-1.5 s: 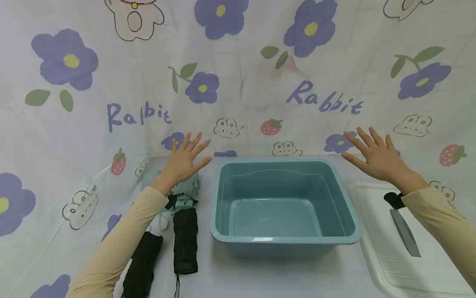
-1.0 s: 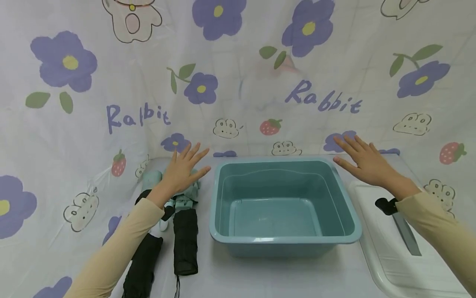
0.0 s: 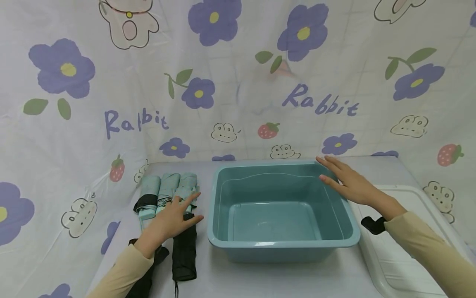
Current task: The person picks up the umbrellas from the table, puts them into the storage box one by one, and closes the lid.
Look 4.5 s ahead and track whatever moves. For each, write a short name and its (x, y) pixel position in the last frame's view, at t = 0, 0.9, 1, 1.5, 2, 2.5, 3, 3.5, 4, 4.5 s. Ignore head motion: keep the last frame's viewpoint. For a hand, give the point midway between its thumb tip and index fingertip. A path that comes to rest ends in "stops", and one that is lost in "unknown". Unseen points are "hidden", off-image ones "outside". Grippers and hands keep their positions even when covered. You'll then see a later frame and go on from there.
black folded umbrella in sleeve: (184, 248) (184, 248) (184, 248) (184, 246) (183, 239) (183, 228) (183, 217) (188, 203) (200, 194) (207, 187)
left hand: (208, 200) (203, 224) (204, 225) (203, 224) (200, 217) (200, 205) (201, 198) (204, 182) (213, 174) (220, 168)

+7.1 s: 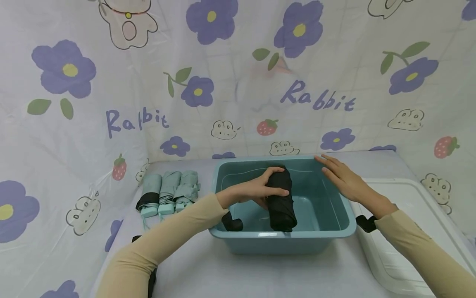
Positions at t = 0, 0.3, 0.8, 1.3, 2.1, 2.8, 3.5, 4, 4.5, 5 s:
black folded umbrella in sleeve: (280, 199) (287, 201) (302, 205) (310, 209) (311, 212) (310, 212) stops
left hand: (284, 178) (289, 179) (303, 182) (311, 187) (312, 195) (312, 198) (311, 198) (312, 200) (305, 190) (292, 189)

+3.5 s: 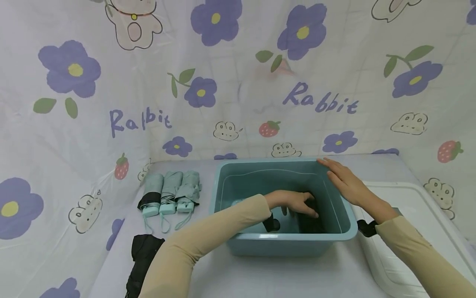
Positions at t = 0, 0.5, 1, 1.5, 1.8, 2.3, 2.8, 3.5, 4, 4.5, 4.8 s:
left hand: (312, 201) (313, 202) (307, 193) (293, 190) (283, 187) (268, 184) (256, 181) (236, 179) (225, 181) (218, 186) (214, 191)

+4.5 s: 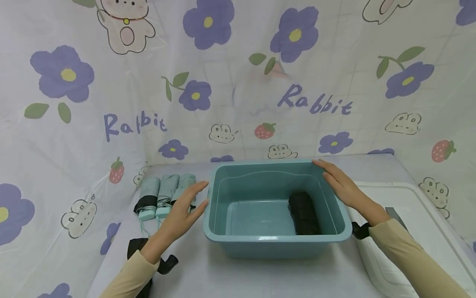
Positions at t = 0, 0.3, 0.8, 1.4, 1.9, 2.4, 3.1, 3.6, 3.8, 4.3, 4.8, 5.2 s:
black folded umbrella with exposed handle: (144, 277) (144, 277) (144, 277) (144, 277) (144, 277) (144, 277) (144, 277) (143, 273) (143, 273) (146, 268) (152, 259) (159, 246)
left hand: (213, 189) (209, 194) (204, 204) (196, 216) (184, 220) (172, 227) (163, 234) (164, 239) (164, 239) (164, 231) (170, 224) (177, 214)

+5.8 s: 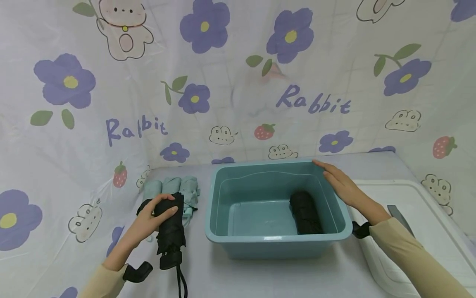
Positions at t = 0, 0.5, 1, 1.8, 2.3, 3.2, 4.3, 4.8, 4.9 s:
black folded umbrella with exposed handle: (170, 228) (180, 215) (190, 205) (212, 199) (229, 198) (258, 198) (282, 207) (285, 214) (286, 215)
left hand: (185, 199) (194, 188) (203, 177) (224, 171) (240, 171) (265, 171) (286, 181) (290, 191) (290, 191)

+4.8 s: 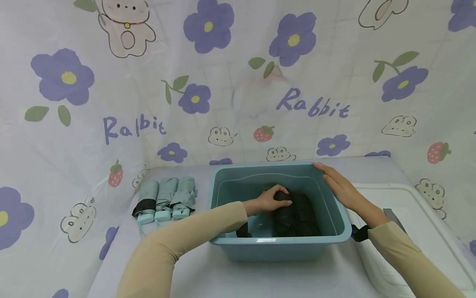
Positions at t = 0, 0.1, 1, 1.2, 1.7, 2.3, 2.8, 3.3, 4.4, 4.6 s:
left hand: (288, 193) (289, 194) (288, 197) (288, 198) (286, 197) (283, 190) (275, 179) (257, 170) (220, 164) (216, 165)

